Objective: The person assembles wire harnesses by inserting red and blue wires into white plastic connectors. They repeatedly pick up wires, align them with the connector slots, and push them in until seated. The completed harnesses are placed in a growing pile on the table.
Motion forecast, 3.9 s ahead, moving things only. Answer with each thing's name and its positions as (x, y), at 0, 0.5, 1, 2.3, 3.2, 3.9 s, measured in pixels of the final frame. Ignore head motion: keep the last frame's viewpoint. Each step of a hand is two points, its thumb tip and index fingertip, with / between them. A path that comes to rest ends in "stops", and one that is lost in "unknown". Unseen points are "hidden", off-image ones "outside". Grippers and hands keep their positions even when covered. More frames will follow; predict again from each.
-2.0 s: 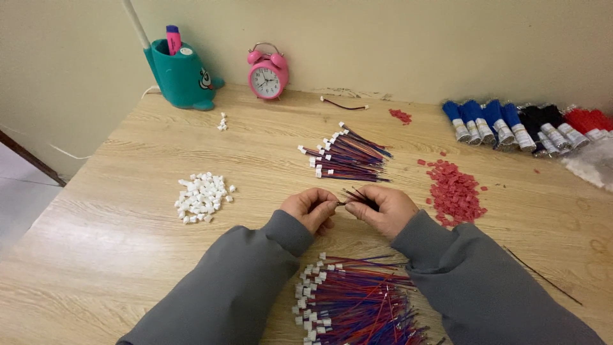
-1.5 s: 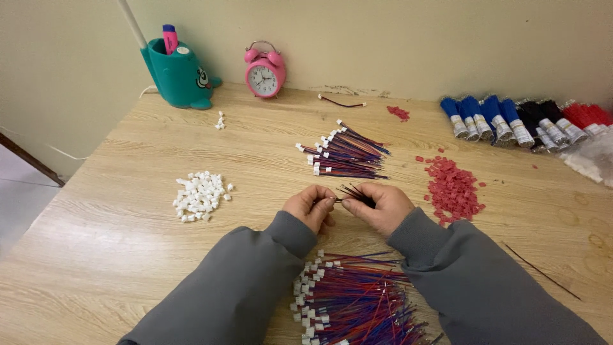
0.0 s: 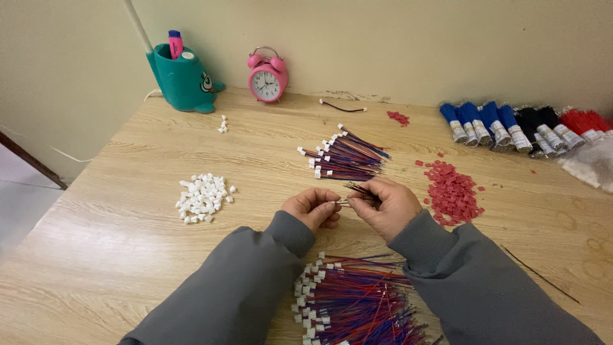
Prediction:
bunch of black wires: (365, 194) (363, 196) (360, 198) (365, 196) (376, 177) (351, 201)
wire harness with white connector: (346, 202) (345, 203) (347, 206) (348, 205) (346, 191) (338, 184)
left hand: (333, 205)/(337, 200) (334, 205)/(339, 199) (335, 206)/(341, 201) (336, 208)/(341, 202) (325, 200)/(328, 185) (325, 252)/(329, 245)
right hand: (353, 201)/(353, 196) (350, 203)/(351, 200) (352, 205)/(353, 202) (352, 207)/(352, 202) (364, 177)/(362, 176) (352, 205)/(350, 210)

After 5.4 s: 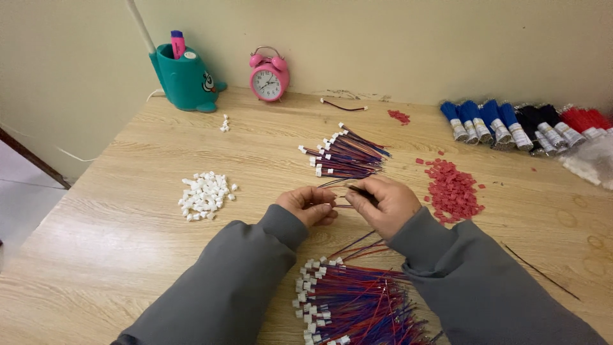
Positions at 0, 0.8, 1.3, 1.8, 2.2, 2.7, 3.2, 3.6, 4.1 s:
bunch of black wires: (364, 194) (360, 198) (356, 199) (363, 186) (347, 235) (356, 206) (352, 204) (357, 201) (360, 199)
wire harness with white connector: (345, 206) (346, 205) (347, 205) (353, 206) (347, 192) stops
wire harness with white connector: hidden hidden hidden (361, 248) (348, 251) (346, 219) (347, 213) stops
left hand: (330, 207)/(333, 196) (331, 205)/(334, 193) (335, 207)/(335, 192) (330, 201)/(328, 189) (325, 207)/(326, 188) (333, 211)/(336, 212) (339, 212)/(337, 204) stops
right hand: (352, 197)/(351, 196) (350, 201)/(352, 204) (347, 204)/(348, 207) (356, 187)/(354, 184) (344, 250)/(348, 238) (355, 222)/(363, 217) (351, 208)/(349, 213) (348, 207)/(350, 201) (345, 205)/(344, 204)

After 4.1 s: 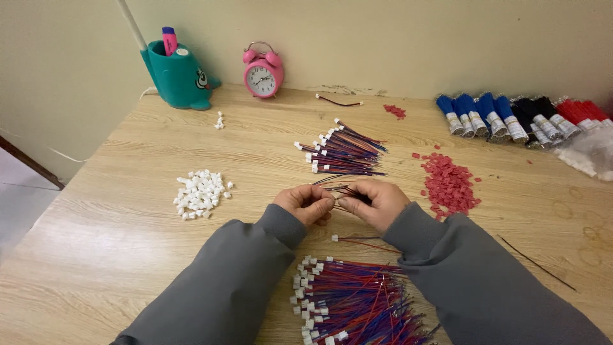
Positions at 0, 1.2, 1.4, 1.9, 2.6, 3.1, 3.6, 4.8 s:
bunch of black wires: (356, 195) (356, 194) (355, 195) (377, 160) (360, 194) (360, 195) (359, 193) (354, 196)
wire harness with white connector: (344, 208) (343, 200) (343, 199) (345, 189) (338, 189) stops
wire harness with white connector: (366, 241) (366, 241) (366, 241) (366, 241) (349, 211) (347, 212) (343, 200) (344, 197)
right hand: (342, 201)/(341, 200) (344, 199)/(346, 198) (342, 199)/(343, 199) (371, 163)/(365, 165) (345, 199)/(347, 204) (342, 202)/(342, 199) stops

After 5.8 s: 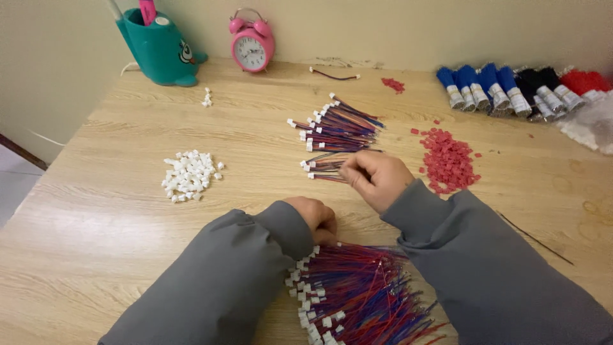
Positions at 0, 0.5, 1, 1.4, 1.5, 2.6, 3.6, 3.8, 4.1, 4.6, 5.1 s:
bunch of black wires: (360, 172) (353, 179) (353, 177) (356, 174) (356, 174) (352, 179) (354, 208) (355, 195) (346, 180) (354, 179) (355, 181)
wire harness with white connector: (352, 246) (339, 183) (337, 183) (337, 180) (335, 180) (338, 185) (341, 178) (341, 178) (341, 178) hidden hidden
wire harness with white connector: hidden hidden hidden hidden hidden hidden (352, 222) (352, 212) (357, 204) (343, 183) (341, 184)
wire harness with white connector: hidden (367, 244) (367, 244) (367, 244) (367, 244) (367, 244) (361, 233) (364, 228) stops
left hand: (337, 240)/(330, 233) (330, 188)/(329, 180) (329, 183)/(328, 180) (323, 184)/(327, 170) (323, 182)/(325, 168) (328, 187)/(328, 171) (331, 200)/(342, 192) (341, 210)/(343, 201) (332, 195)/(336, 187) (327, 184)/(328, 175) (329, 186)/(333, 178)
right hand: (343, 173)/(345, 175) (342, 179)/(339, 184) (338, 184)/(340, 182) (343, 180)/(344, 176) (343, 181)/(345, 177) (340, 183)/(342, 184) (355, 232)/(363, 227) (358, 219)/(366, 211) (348, 190)/(350, 195) (351, 182)/(348, 180) (349, 182)/(352, 184)

